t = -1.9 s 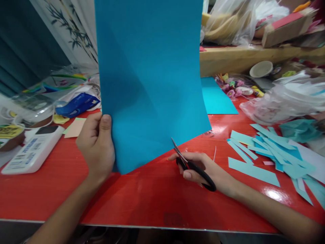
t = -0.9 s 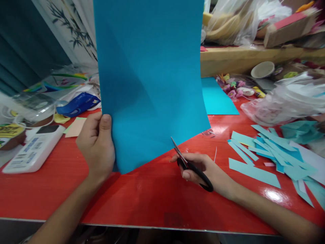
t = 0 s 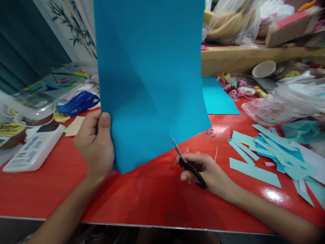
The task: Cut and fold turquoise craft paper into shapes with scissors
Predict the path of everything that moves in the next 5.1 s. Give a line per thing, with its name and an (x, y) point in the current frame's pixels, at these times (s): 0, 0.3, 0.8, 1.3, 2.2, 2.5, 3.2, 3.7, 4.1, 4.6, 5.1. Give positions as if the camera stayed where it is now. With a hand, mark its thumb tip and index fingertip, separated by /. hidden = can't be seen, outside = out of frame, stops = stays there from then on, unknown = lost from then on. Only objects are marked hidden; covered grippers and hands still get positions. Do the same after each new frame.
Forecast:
large turquoise paper sheet: (151, 79) (159, 81) (162, 87) (163, 88) (166, 99) (153, 95) (157, 145) (157, 139) (159, 122) (167, 121) (170, 121)
black-handled scissors: (186, 163) (188, 164) (188, 164) (188, 163) (190, 162) (193, 168) (208, 146) (195, 151) (193, 156) (193, 160) (195, 161)
left hand: (105, 113)/(112, 118) (111, 115)/(117, 117) (116, 117)/(121, 119) (117, 118)/(121, 120) (124, 120)/(128, 123) (122, 116)/(125, 117) (149, 139)/(149, 135) (145, 136)/(144, 136) (137, 126)/(136, 133) (139, 128)/(139, 135) (140, 131)/(140, 138)
right hand: (177, 178)/(178, 169) (179, 175)/(175, 167) (178, 173)/(175, 167) (177, 173)/(176, 167) (177, 173)/(179, 169) (181, 178)/(175, 169) (200, 144)/(191, 148) (185, 153)/(183, 157) (184, 161)/(182, 165) (182, 165)/(189, 174) (184, 166)/(189, 174)

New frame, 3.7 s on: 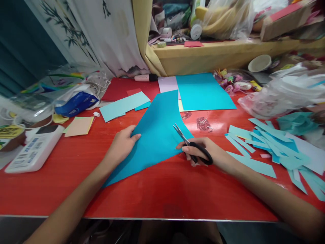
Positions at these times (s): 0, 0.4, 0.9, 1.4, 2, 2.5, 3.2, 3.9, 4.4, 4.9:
large turquoise paper sheet: (155, 136) (156, 119) (163, 117) (166, 117) (169, 117) (169, 116) (169, 116) (167, 120) (169, 126) (172, 131)
black-handled scissors: (191, 146) (190, 150) (189, 154) (191, 154) (191, 152) (190, 152) (189, 151) (188, 151) (188, 149) (190, 148)
left hand: (143, 133)/(142, 133) (134, 123)/(134, 131) (136, 125)/(136, 132) (137, 128)/(138, 135) (141, 130)/(140, 139) (141, 131)/(139, 141) (141, 130)/(140, 139) (142, 131)/(141, 139) (145, 133)/(146, 139) (150, 135)/(150, 140)
right hand: (181, 147)/(180, 152) (181, 155)/(179, 159) (179, 159)/(186, 168) (180, 160)/(186, 168) (177, 158)/(186, 163) (176, 158)/(187, 162) (176, 158)/(187, 164) (175, 158)/(187, 163) (176, 156)/(190, 161) (177, 154)/(193, 159)

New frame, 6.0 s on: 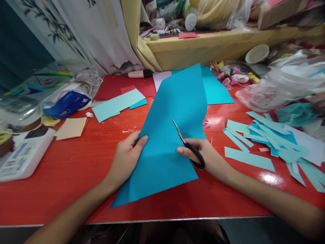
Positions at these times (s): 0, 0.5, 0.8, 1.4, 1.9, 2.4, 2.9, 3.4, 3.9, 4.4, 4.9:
large turquoise paper sheet: (169, 136) (169, 138) (170, 140) (171, 143) (171, 144) (170, 145) (174, 151) (173, 151) (171, 155) stops
left hand: (148, 136)/(151, 133) (150, 138)/(153, 134) (152, 140)/(155, 137) (154, 142)/(158, 138) (155, 144)/(158, 139) (155, 143)/(159, 140) (167, 151)/(170, 147) (169, 136)/(168, 138) (169, 139)/(167, 142) stops
right hand: (174, 152)/(185, 157) (176, 150)/(185, 155) (176, 148)/(186, 155) (178, 145)/(182, 153) (178, 144)/(188, 153) (178, 144)/(187, 152) (177, 150)/(184, 154) (175, 157)/(193, 158) (173, 159)/(191, 160) stops

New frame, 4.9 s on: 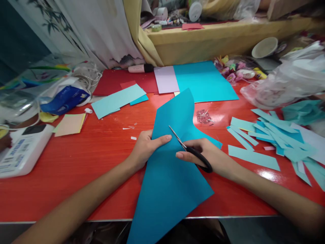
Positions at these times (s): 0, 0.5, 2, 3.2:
large turquoise paper sheet: (172, 155) (171, 156) (173, 168) (172, 173)
left hand: (171, 137)/(168, 141) (172, 138)/(167, 144) (178, 148)/(174, 150) (181, 155)/(182, 155)
right hand: (175, 159)/(193, 160) (174, 157)/(190, 160) (175, 158)/(185, 159) (173, 159)/(187, 159)

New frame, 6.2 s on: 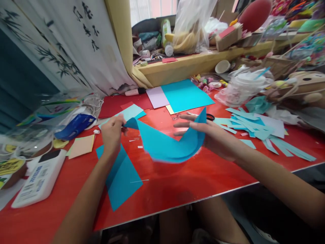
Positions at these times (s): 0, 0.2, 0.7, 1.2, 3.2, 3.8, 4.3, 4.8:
large turquoise paper sheet: (170, 146) (176, 138) (177, 149) (179, 143) (162, 135) (159, 135) (158, 126) (167, 125)
right hand: (192, 119)/(178, 117) (197, 116)/(185, 117) (202, 121)/(195, 120) (194, 132)/(192, 122) (171, 130)/(175, 131) (166, 120)/(166, 120) (174, 116)/(177, 105) (188, 111)/(187, 115)

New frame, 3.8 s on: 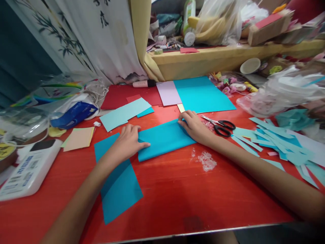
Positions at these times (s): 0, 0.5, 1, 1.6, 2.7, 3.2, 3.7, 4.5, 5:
large turquoise paper sheet: (167, 139) (168, 128) (180, 130) (180, 136) (180, 136) (181, 135) (179, 137) (181, 135) (182, 135)
left hand: (150, 143)/(142, 131) (148, 128)/(142, 117) (152, 126)/(151, 124) (153, 129)/(151, 124) (154, 129)/(150, 124) (154, 130)/(152, 128) (152, 128)/(145, 139) (153, 130)/(150, 135) (154, 131)/(154, 125)
right hand: (178, 123)/(177, 122) (189, 120)/(193, 106) (209, 117)/(206, 120) (202, 125)/(201, 125) (208, 120)/(204, 123) (210, 120)/(205, 122) (209, 120)/(205, 126) (211, 119)/(206, 124) (213, 118)/(207, 122)

